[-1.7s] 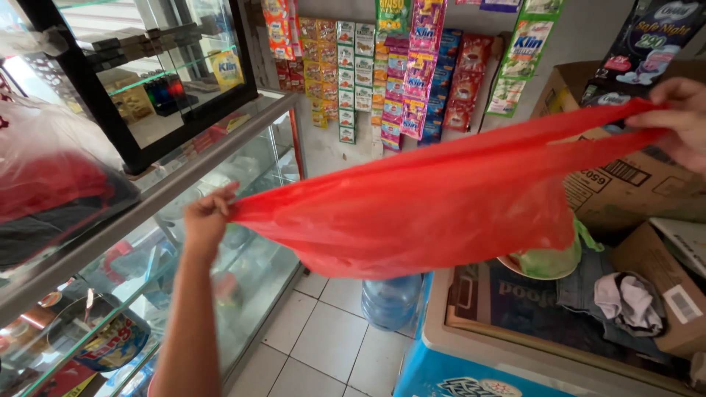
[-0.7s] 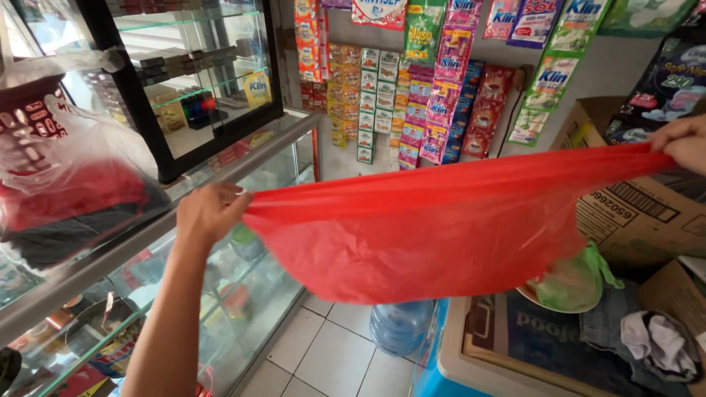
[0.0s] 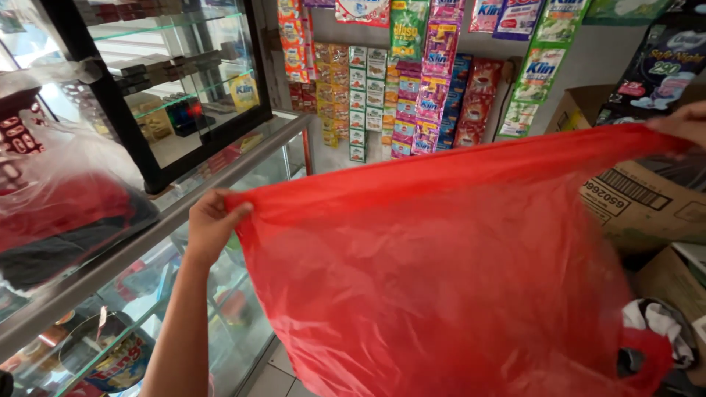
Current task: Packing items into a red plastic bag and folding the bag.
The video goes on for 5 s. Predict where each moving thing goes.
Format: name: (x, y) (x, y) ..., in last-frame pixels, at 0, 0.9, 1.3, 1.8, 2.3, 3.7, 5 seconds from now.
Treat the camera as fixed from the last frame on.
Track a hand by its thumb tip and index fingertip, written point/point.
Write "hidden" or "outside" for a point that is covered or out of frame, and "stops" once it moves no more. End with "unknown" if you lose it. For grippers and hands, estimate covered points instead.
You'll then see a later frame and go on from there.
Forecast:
red plastic bag: (441, 276) (495, 286) (568, 307) (583, 317) (602, 317) (666, 238) (471, 172)
left hand: (254, 211)/(246, 206) (368, 188)/(361, 171) outside outside outside (558, 170)/(524, 176) outside
right hand: (654, 127)/(665, 141) outside outside outside outside outside (541, 257)/(515, 229)

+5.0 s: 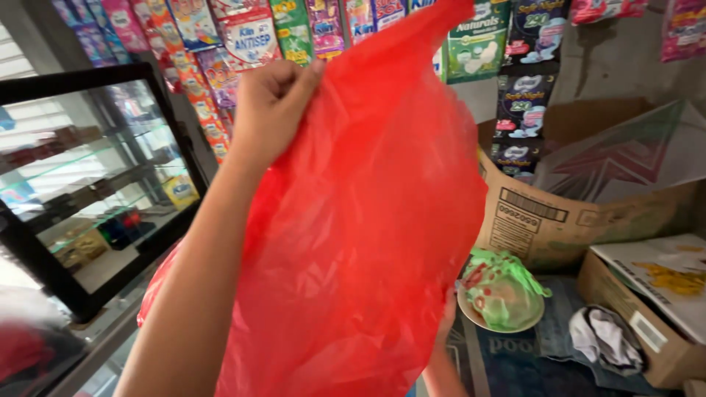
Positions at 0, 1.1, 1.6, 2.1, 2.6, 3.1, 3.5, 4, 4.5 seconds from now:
red plastic bag: (353, 232) (453, 326) (460, 321) (466, 253) (500, 215) (497, 210) (482, 176) (423, 179) (474, 180)
left hand: (317, 68)/(307, 101) (459, 223)/(446, 191) (372, 184)/(349, 201) (326, 240)/(299, 240) (322, 294)/(310, 307) (409, 209)/(362, 152) (397, 107)/(381, 127) (333, 103)/(324, 128) (322, 187)/(331, 196)
right hand: (451, 286)/(425, 266) (444, 257)/(443, 237) (639, 390)/(559, 305) (652, 142)/(656, 144) (623, 34)/(617, 32) (542, 7)/(532, 8) (680, 158)/outside (510, 245)/(493, 236) (646, 196)/(643, 190)

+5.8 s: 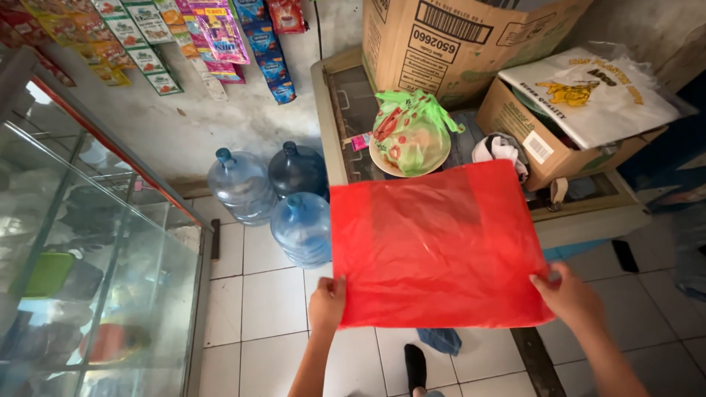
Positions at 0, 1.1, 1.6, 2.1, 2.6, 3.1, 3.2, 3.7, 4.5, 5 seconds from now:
red plastic bag: (436, 248) (458, 181) (437, 246) (442, 241) (437, 244) (435, 240) (435, 240) (435, 241) (430, 239) (418, 260)
left hand: (344, 278)/(335, 284) (328, 196)/(320, 173) (335, 279)/(344, 272) (337, 261)/(341, 262) (342, 242)/(335, 243) (407, 251)/(391, 216) (407, 249)/(391, 216) (407, 247)/(391, 216) (362, 218)/(347, 219) (359, 275)/(350, 289)
right hand: (532, 273)/(548, 269) (564, 182)/(571, 153) (536, 267)/(519, 255) (534, 239)/(533, 235) (522, 231)/(533, 234) (473, 236)/(479, 210) (472, 235)/(478, 210) (473, 234)/(478, 210) (511, 202)/(533, 201) (455, 176)/(463, 168)

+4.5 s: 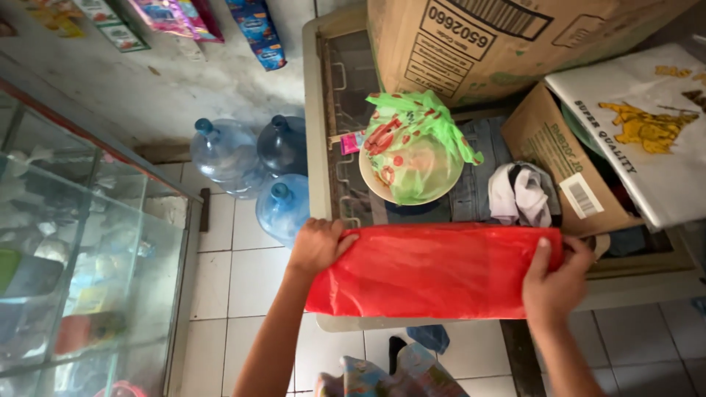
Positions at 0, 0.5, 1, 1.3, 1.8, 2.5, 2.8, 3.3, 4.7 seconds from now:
red plastic bag: (432, 271) (415, 295) (434, 343) (446, 359) (465, 343) (472, 297) (469, 287) (464, 284) (482, 261)
left hand: (354, 235)/(336, 233) (344, 309)/(334, 319) (370, 363)/(363, 379) (372, 372)/(369, 386) (419, 372)/(431, 343) (433, 290)/(413, 292) (470, 295)/(483, 250) (465, 282)/(473, 241) (440, 240)/(427, 245)
right hand: (540, 239)/(568, 239) (473, 194)/(484, 183) outside/(435, 362) outside/(451, 373) (491, 361)/(472, 341) (503, 302)/(538, 272) (470, 272)/(485, 240) (473, 267)/(486, 234) (524, 276)/(518, 275)

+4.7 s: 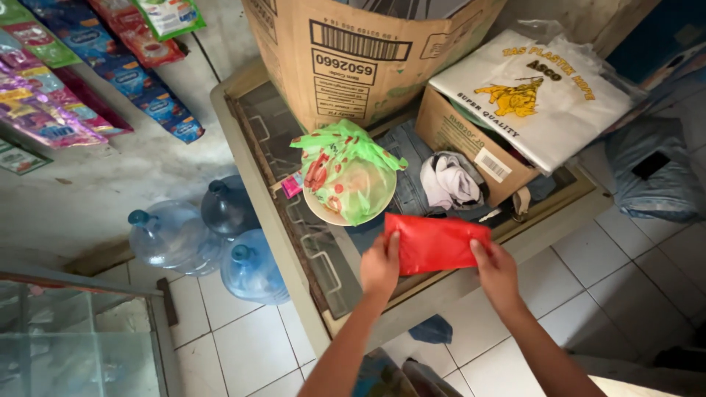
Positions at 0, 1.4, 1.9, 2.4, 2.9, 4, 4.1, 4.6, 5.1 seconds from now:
red plastic bag: (437, 244) (337, 276) outside outside outside hidden hidden hidden hidden
left hand: (397, 238)/(389, 247) (317, 299)/(277, 269) outside outside unknown
right hand: (473, 244)/(469, 245) (366, 245)/(349, 222) outside/(62, 352) outside outside unknown

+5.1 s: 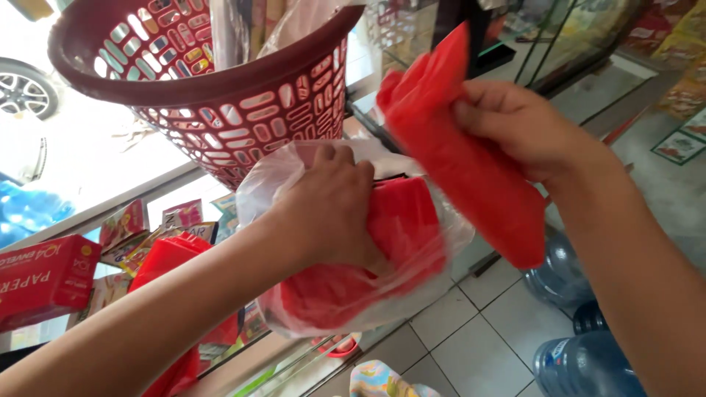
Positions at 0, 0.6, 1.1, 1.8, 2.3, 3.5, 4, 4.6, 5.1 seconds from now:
red plastic bag: (463, 154) (368, 154) (378, 155) (627, 339) outside outside outside outside outside
clear bag of folded red and black bags: (359, 243) (362, 243) (340, 244) (529, 293) outside outside outside outside outside
left hand: (379, 275)/(355, 188) (349, 225)/(364, 209) (326, 219)/(337, 206) (598, 274)/(620, 263) outside outside outside outside outside
right hand: (454, 113)/(429, 113) (361, 118)/(333, 95) (374, 127)/(386, 110) (622, 268)/(635, 257) outside outside outside outside outside

